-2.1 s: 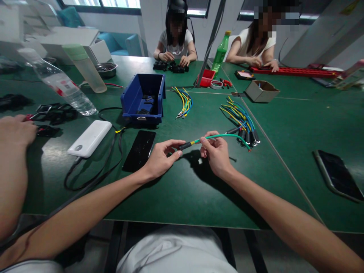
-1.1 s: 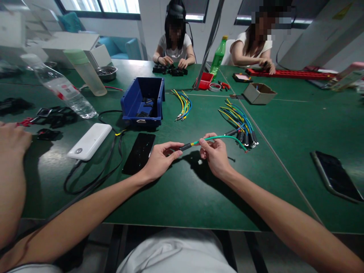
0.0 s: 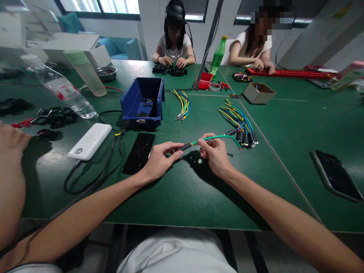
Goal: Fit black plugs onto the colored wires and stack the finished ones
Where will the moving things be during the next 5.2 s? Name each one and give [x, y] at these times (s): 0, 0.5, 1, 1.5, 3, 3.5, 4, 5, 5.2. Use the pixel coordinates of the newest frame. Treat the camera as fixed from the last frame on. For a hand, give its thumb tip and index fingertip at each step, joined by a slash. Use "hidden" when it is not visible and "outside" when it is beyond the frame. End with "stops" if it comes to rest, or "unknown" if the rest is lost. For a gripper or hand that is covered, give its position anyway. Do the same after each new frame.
green-yellow wire: [215, 136] [215, 137] [215, 136] [214, 137] [232, 130] [240, 115] [243, 100] [245, 105] [246, 109]
black plug sleeve: [186, 146] [186, 147] [186, 147] [185, 147] [189, 149] [204, 141] [226, 133] [245, 135] [246, 135]
left hand: [184, 154]/[185, 146] [184, 155]/[186, 147] [183, 155]/[186, 148] [183, 155]/[186, 148] [186, 155]/[187, 151] [169, 127]/[170, 127] [150, 110]/[146, 106] [147, 113]/[148, 110] [148, 114]/[151, 111]
right hand: [198, 140]/[203, 140] [198, 140]/[202, 141] [197, 141]/[201, 141] [196, 141]/[200, 141] [198, 140]/[201, 142] [211, 129]/[216, 133] [230, 118]/[228, 118] [247, 123]/[251, 123] [248, 124]/[252, 124]

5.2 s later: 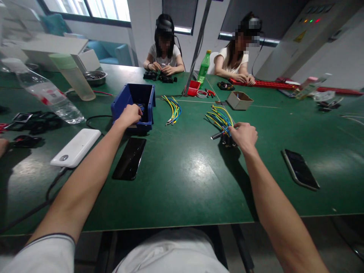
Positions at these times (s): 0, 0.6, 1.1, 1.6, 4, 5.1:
green-yellow wire: [229, 114] [228, 119] [223, 119] hidden hidden hidden
green-yellow wire: hidden hidden hidden hidden [194, 109] [200, 123]
right hand: [230, 128]/[234, 128] [230, 128]/[235, 128] [231, 126]/[234, 126] [201, 132]/[203, 133] [190, 124]/[195, 123] [192, 141]/[194, 140]

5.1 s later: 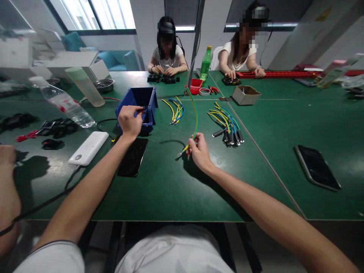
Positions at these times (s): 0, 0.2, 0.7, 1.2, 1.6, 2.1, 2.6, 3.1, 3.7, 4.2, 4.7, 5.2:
green-yellow wire: [197, 121] [198, 121] [210, 119] [206, 122] [207, 122] [208, 122] [207, 122] [206, 122] [205, 123] stops
black plug sleeve: [140, 111] [145, 123] [170, 150] [168, 153] [166, 152] stops
left hand: [141, 112]/[142, 110] [147, 124]/[149, 123] [171, 153]/[173, 150] stops
right hand: [189, 139]/[192, 139] [190, 139]/[193, 138] [196, 135]/[200, 135] [191, 137]/[197, 137] [189, 139]/[195, 139] [188, 141]/[193, 142] [187, 142]/[192, 142] [186, 142]/[192, 141] [184, 143]/[190, 142] stops

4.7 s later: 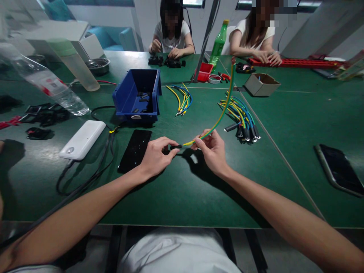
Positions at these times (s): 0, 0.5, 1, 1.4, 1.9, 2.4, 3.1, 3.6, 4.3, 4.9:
green-yellow wire: [223, 114] [222, 114] [221, 114] [220, 114] [220, 115] [221, 115] [217, 114] [214, 114] [215, 114] [217, 112]
black plug sleeve: [175, 146] [175, 146] [176, 146] [176, 148] [176, 147] [178, 147] [180, 148] [180, 148] [182, 148] [185, 146]
left hand: [178, 150]/[179, 147] [178, 149]/[180, 147] [179, 150]/[180, 147] [180, 150]/[180, 148] [180, 151]/[180, 147] [181, 151]/[182, 147] [182, 152]/[182, 148] [183, 153]/[182, 148] [181, 154]/[186, 145] [180, 154]/[188, 143]

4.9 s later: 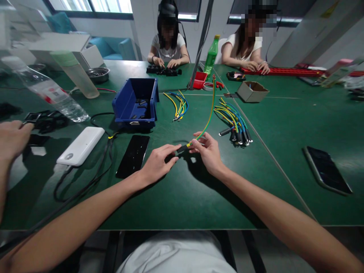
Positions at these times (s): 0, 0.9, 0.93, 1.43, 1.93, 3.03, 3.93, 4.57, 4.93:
green-yellow wire: [210, 118] [229, 110] [230, 110] [238, 107] [239, 113] hidden hidden hidden hidden
black plug sleeve: [181, 150] [222, 138] [223, 138] [240, 133] hidden hidden hidden hidden hidden

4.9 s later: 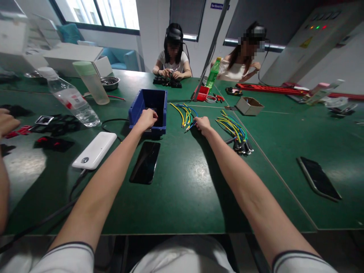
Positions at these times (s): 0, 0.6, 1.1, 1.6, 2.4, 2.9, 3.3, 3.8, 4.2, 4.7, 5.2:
blue wire: [195, 114] [207, 116] [216, 120] [219, 128] [219, 128] [219, 128] [220, 127] [220, 128] [220, 127] [222, 125] [225, 122]
black plug sleeve: hidden hidden hidden hidden [156, 111] [171, 136] [177, 149] [180, 152] stops
left hand: [156, 120]/[158, 119] [156, 121]/[158, 118] [156, 122]/[158, 119] [158, 120]/[159, 118] [153, 115]/[155, 111] [170, 140]/[174, 137] [177, 151]/[181, 150] [180, 154]/[184, 153] stops
right hand: [195, 120]/[195, 122] [201, 121]/[203, 124] [208, 129]/[210, 132] [211, 140]/[212, 142] [214, 140]/[214, 143] [214, 140]/[214, 143] [212, 140]/[214, 142] [212, 140]/[213, 143] [212, 139]/[213, 142] [213, 140]/[214, 143] [211, 142]/[213, 144]

